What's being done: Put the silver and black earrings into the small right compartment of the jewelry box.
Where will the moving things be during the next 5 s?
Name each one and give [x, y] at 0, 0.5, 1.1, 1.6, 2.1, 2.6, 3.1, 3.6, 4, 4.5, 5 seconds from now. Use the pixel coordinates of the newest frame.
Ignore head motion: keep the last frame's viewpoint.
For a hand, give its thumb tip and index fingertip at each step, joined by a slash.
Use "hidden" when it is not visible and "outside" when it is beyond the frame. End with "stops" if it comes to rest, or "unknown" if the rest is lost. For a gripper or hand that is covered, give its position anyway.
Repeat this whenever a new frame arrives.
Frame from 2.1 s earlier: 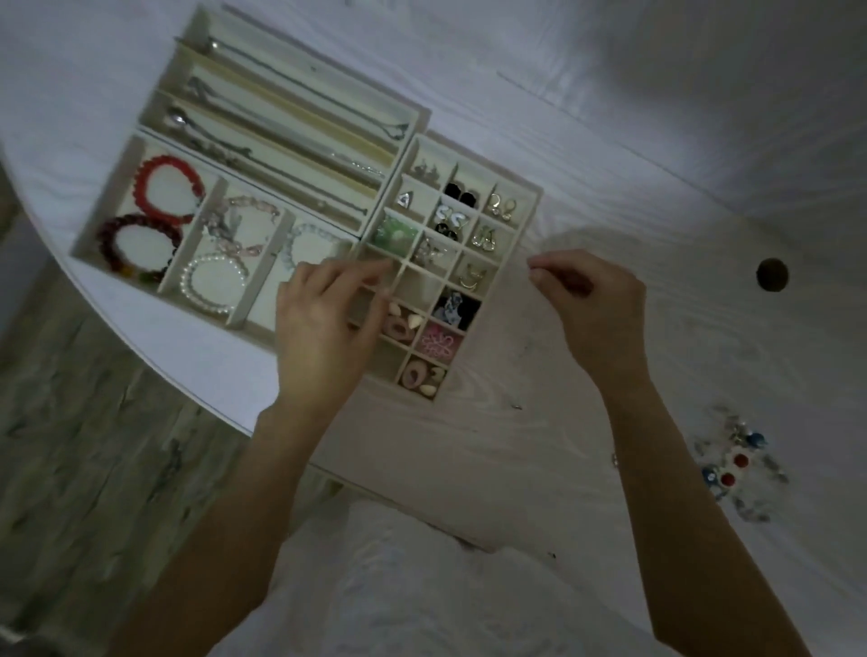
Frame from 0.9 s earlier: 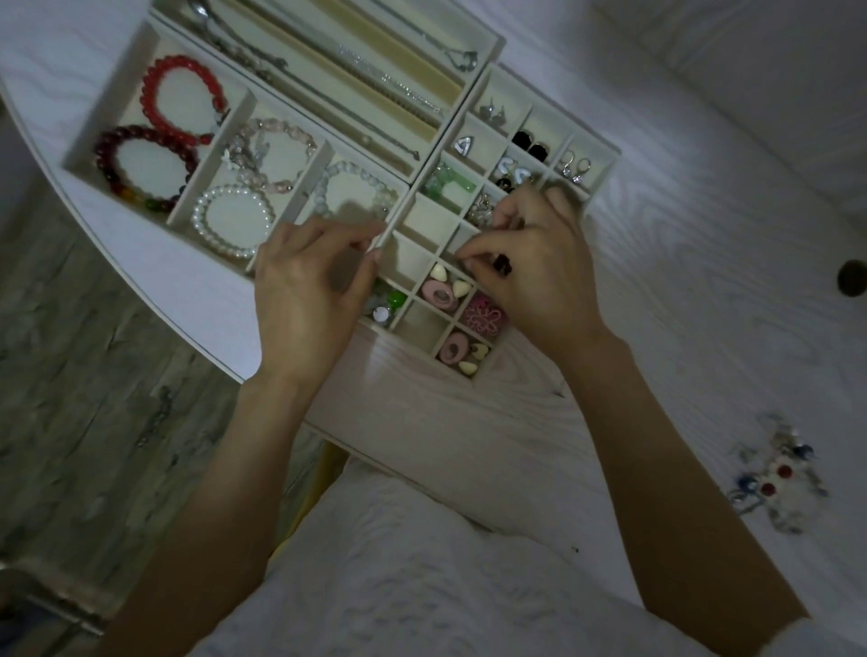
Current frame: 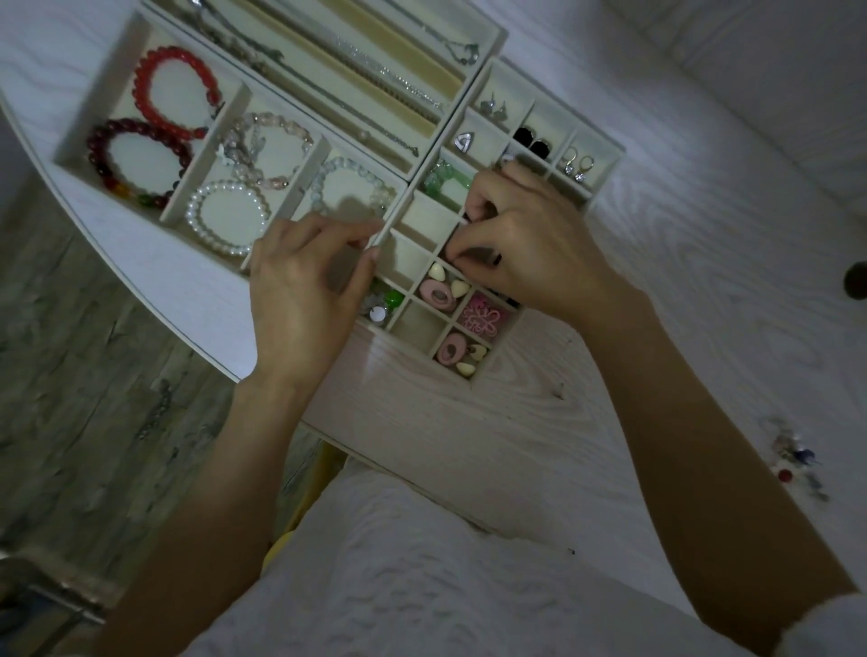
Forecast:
left hand: [375, 246]/[372, 222] [374, 244]/[372, 223] [373, 246]/[371, 225] [374, 246]/[372, 225] [373, 246]/[371, 225] [372, 246]/[372, 225] [372, 246]/[372, 224] [372, 246]/[372, 224] [372, 247]/[372, 223] [518, 349]/[512, 306] [502, 336]/[526, 295]
right hand: [454, 253]/[454, 248] [464, 261]/[449, 251] [463, 256]/[467, 251] [465, 235]/[473, 238] [484, 230]/[486, 240] [466, 226]/[477, 231] [469, 222]/[478, 229] [464, 233]/[475, 238] [471, 237]/[476, 241] [664, 405]/[673, 377] [612, 402]/[618, 393]

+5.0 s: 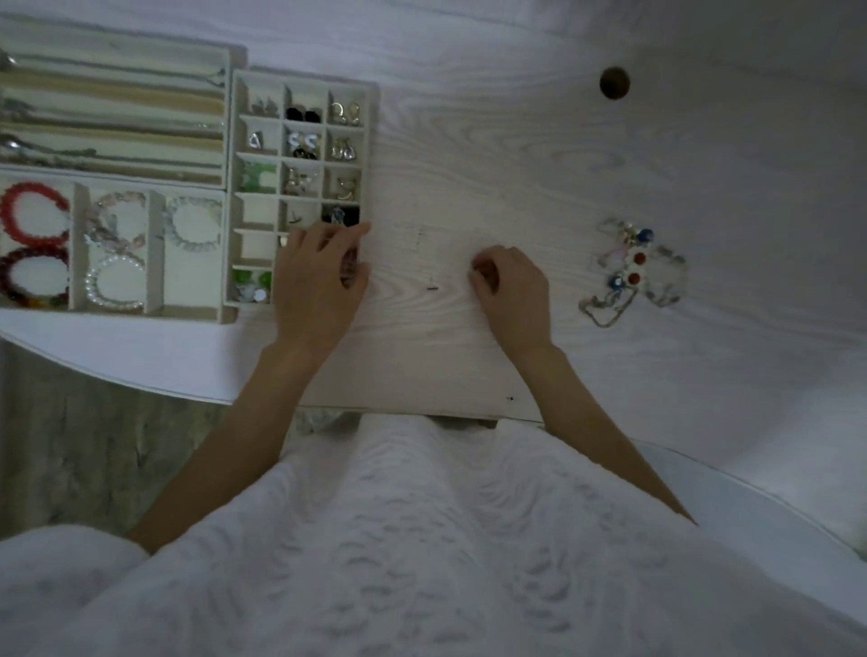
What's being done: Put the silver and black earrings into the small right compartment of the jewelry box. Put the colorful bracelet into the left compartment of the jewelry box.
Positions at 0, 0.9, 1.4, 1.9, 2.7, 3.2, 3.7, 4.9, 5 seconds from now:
triangular silver and black earring: hidden [367, 156] [268, 141] stops
pale beaded charm bracelet: [664, 278] [664, 278] [664, 278] [664, 278] [664, 278] [664, 278] [687, 269] [200, 289] [183, 288]
red, white and blue flower earring: [626, 280] [626, 280] [626, 280] [626, 280] [626, 280] [626, 280] [571, 270] [567, 263] [567, 263]
left hand: [358, 264]/[358, 226] [222, 241]/[209, 221] [231, 246]/[222, 224] [228, 243]/[219, 222] [225, 234]/[214, 220] [575, 271]/[581, 236] [559, 262]/[562, 248] [179, 313]/[154, 280] [155, 307]/[133, 280]
right hand: [474, 272]/[477, 263] [373, 156]/[366, 155] [267, 128]/[260, 128] [260, 122]/[262, 131] [281, 115]/[286, 112] [639, 303]/[660, 280] [682, 279]/[686, 267] [223, 265]/[211, 255] [192, 263]/[182, 251]

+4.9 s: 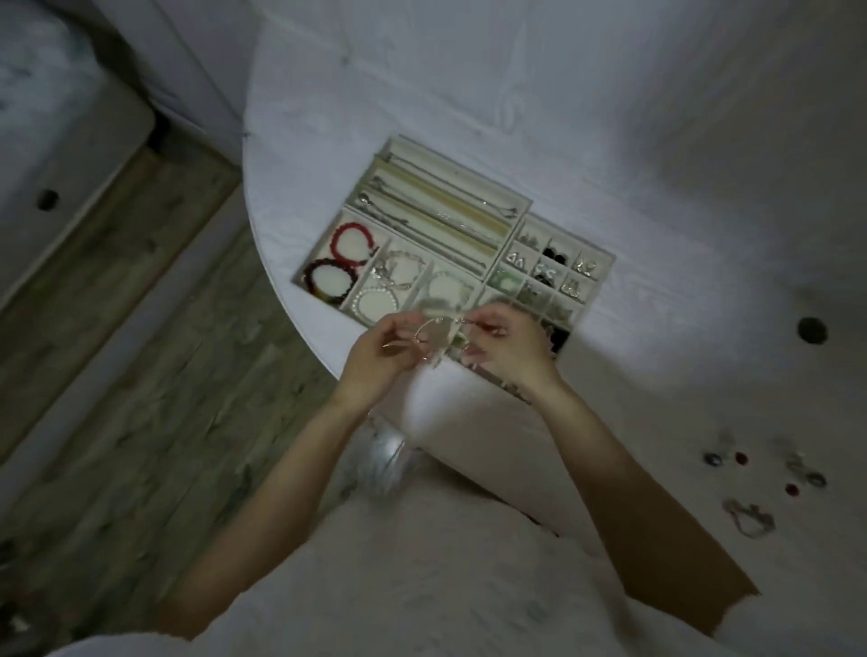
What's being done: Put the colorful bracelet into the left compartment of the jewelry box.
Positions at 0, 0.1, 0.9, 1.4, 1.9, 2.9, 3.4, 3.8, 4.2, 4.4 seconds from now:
pale beaded charm bracelet: [439, 339] [424, 332] [419, 330] stops
red, white and blue flower earring: [729, 458] [729, 458] [729, 458] [733, 460] [737, 461] [739, 471] [490, 363] [490, 339] [479, 324] [478, 327]
left hand: [423, 349]/[426, 322] [406, 337]/[408, 314] [390, 332]/[392, 334] [557, 362]/[571, 362] [716, 450]/[730, 436] [715, 470]/[729, 464] [466, 360]/[475, 345] [467, 320]/[484, 314] [463, 316]/[476, 299] [454, 303]/[470, 291]
right hand: [466, 331]/[465, 321] [444, 319]/[442, 309] [433, 351]/[442, 356] [702, 442]/[687, 429] [755, 478]/[756, 465] [749, 477]/[756, 473] [497, 377]/[503, 358] [492, 350]/[504, 346] [478, 334]/[495, 329] [500, 333]/[504, 331]

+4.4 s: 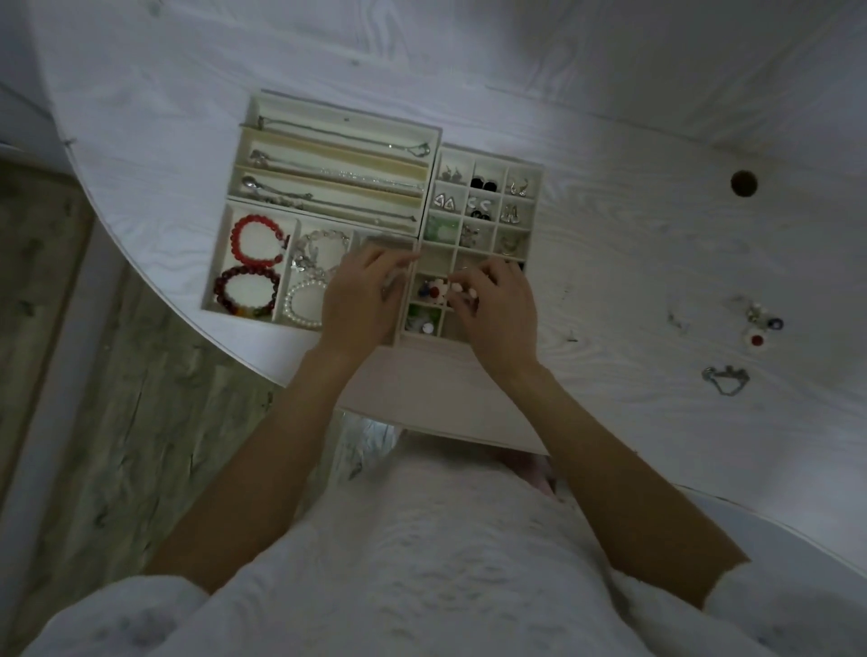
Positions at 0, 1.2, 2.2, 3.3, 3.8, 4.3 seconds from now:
red, white and blue flower earring: [761, 335] [761, 335] [760, 325] [461, 304] [418, 293] [426, 288]
left hand: [397, 273]/[411, 254] [407, 295]/[399, 276] [746, 337]/[739, 308] [447, 301]/[447, 301] [406, 289]/[403, 278] [400, 312]/[411, 289]
right hand: [456, 289]/[460, 285] [438, 292]/[429, 281] [757, 333]/[778, 308] [487, 296]/[482, 297] [452, 263]/[443, 257] [450, 290]/[447, 285]

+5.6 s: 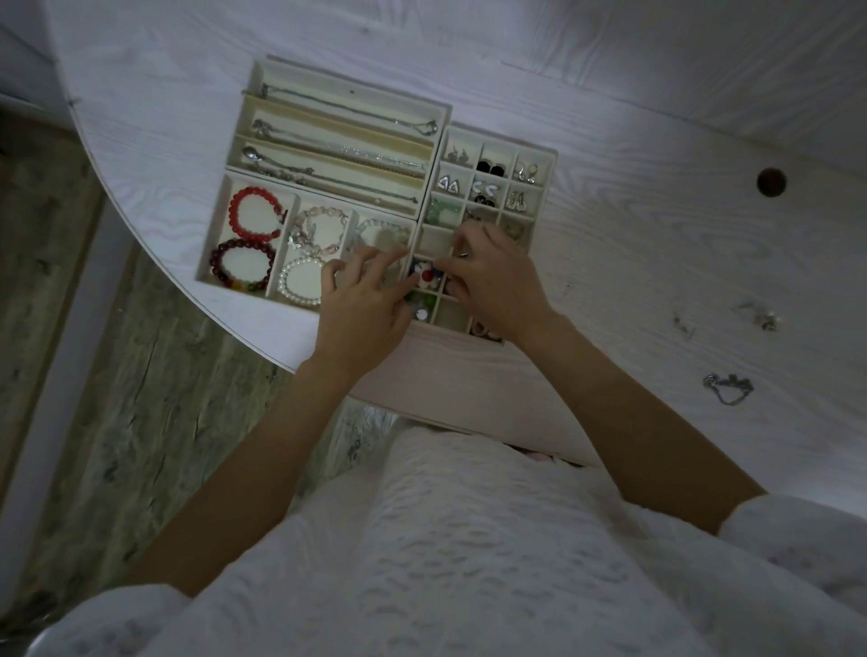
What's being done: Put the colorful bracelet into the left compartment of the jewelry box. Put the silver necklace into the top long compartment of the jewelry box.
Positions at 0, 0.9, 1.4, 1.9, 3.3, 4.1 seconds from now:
silver chain necklace: [729, 389] [729, 389] [729, 389] [733, 388] [814, 376] [685, 322]
left hand: [407, 295]/[408, 282] [407, 294]/[414, 282] [515, 300]/[526, 281] [716, 392]/[720, 372] [743, 373]/[784, 348] [592, 325]/[607, 318]
right hand: [454, 271]/[446, 267] [456, 280]/[447, 270] [601, 328]/[584, 308] [750, 395]/[752, 377] [849, 352]/[846, 352] [770, 326]/[777, 315]

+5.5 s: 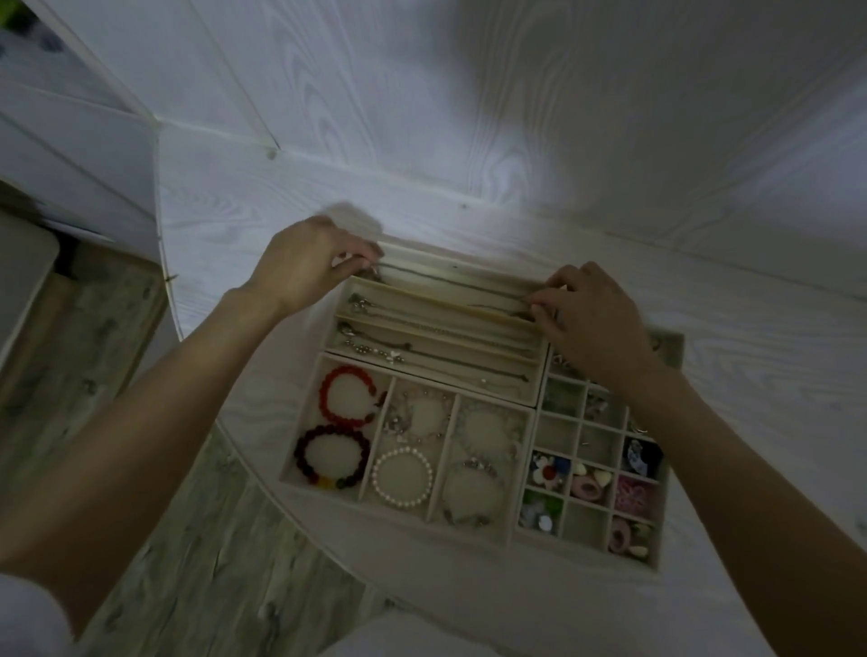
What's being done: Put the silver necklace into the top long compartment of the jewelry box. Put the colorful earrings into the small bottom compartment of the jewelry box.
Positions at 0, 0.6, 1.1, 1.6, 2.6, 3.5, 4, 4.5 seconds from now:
left hand: [365, 260]/[377, 254] [352, 279]/[369, 273] [354, 270]/[364, 268] [357, 269]/[360, 268] [438, 290]/[435, 291] [856, 541]/[853, 505] outside/[860, 494] outside
right hand: [539, 304]/[535, 302] [524, 302]/[517, 314] [534, 298]/[534, 310] [515, 302]/[521, 303] [622, 323]/[605, 307] outside outside outside

